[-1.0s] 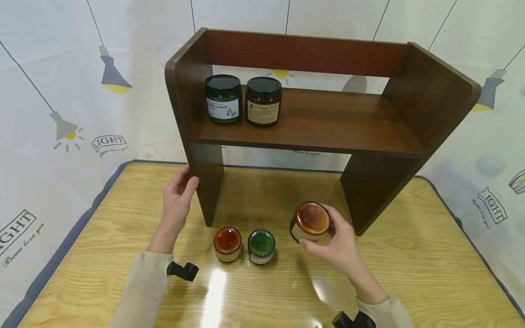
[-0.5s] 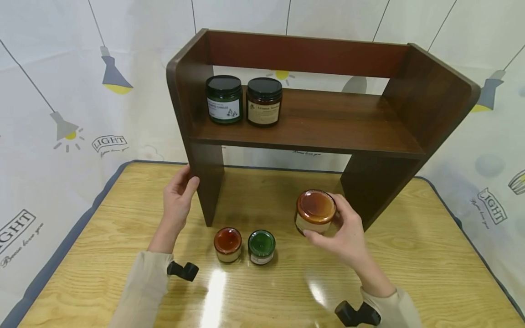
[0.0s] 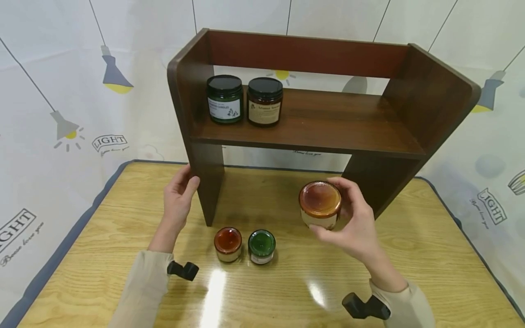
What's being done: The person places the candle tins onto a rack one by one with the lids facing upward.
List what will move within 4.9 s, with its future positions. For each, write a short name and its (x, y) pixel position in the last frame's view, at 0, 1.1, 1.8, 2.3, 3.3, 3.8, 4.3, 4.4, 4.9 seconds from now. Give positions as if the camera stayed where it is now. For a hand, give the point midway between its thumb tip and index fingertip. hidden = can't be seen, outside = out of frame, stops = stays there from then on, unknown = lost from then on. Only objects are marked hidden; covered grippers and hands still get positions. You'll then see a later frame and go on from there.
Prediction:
amber candle jar with black lid: (320, 205) (340, 187) (334, 190) (338, 175) (321, 121) (311, 114) (306, 110) stops
right hand: (317, 204) (344, 188) (335, 182) (332, 160) (315, 109) (306, 103) (301, 102) stops

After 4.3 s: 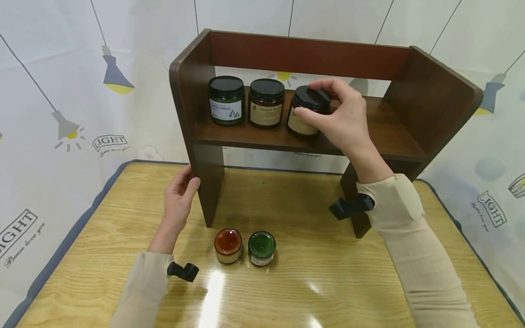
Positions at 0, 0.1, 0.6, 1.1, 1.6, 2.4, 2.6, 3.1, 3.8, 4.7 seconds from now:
right hand: (303, 103) (302, 104) (300, 102) (302, 99) (323, 101) (326, 136) (323, 148) (312, 169) (302, 191) (289, 215)

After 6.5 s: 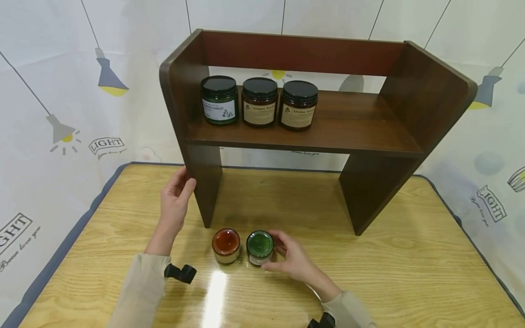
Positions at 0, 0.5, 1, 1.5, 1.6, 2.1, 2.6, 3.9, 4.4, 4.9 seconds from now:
green candle jar with black lid: (260, 248) (260, 248) (259, 248) (264, 248) (264, 248) (269, 245) (277, 238) (305, 212) (322, 202) (333, 190)
right hand: (264, 246) (262, 246) (260, 246) (262, 245) (264, 245) (268, 243) (275, 236) (301, 211) (316, 202) (329, 191)

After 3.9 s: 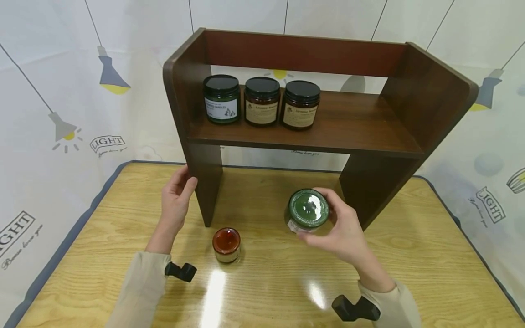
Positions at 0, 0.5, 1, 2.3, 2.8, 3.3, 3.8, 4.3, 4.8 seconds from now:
green candle jar with black lid: (307, 211) (324, 201) (336, 189) (361, 158) (362, 141) (352, 115) (346, 112) (343, 110) (342, 109)
right hand: (302, 211) (317, 201) (331, 190) (367, 153) (356, 132) (348, 106) (342, 103) (338, 103) (337, 103)

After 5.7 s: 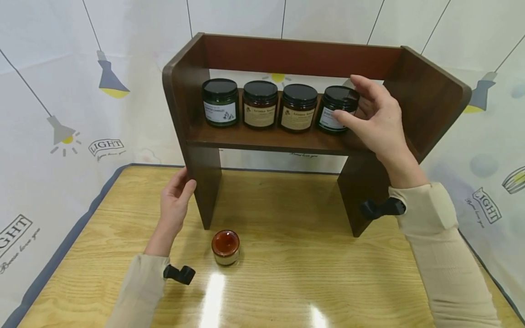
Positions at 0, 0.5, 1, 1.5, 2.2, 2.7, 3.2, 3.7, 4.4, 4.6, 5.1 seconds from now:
right hand: (340, 99) (353, 108) (344, 133) (334, 153) (312, 183) (288, 204) (270, 218) (250, 235) (236, 238) (234, 240) (230, 242)

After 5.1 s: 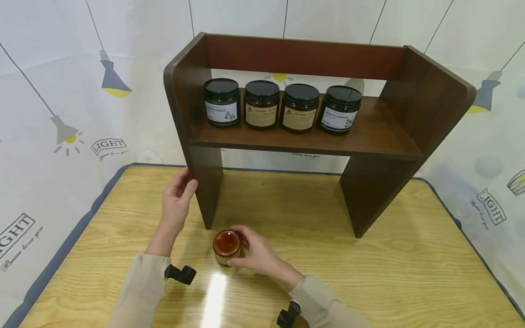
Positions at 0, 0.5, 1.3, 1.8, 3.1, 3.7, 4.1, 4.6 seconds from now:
amber candle jar with black lid: (227, 247) (228, 247) (230, 248) (236, 241) (275, 220) (295, 216) (312, 212) (329, 209)
right hand: (231, 242) (231, 244) (231, 245) (237, 240) (273, 219) (291, 216) (306, 213) (322, 209)

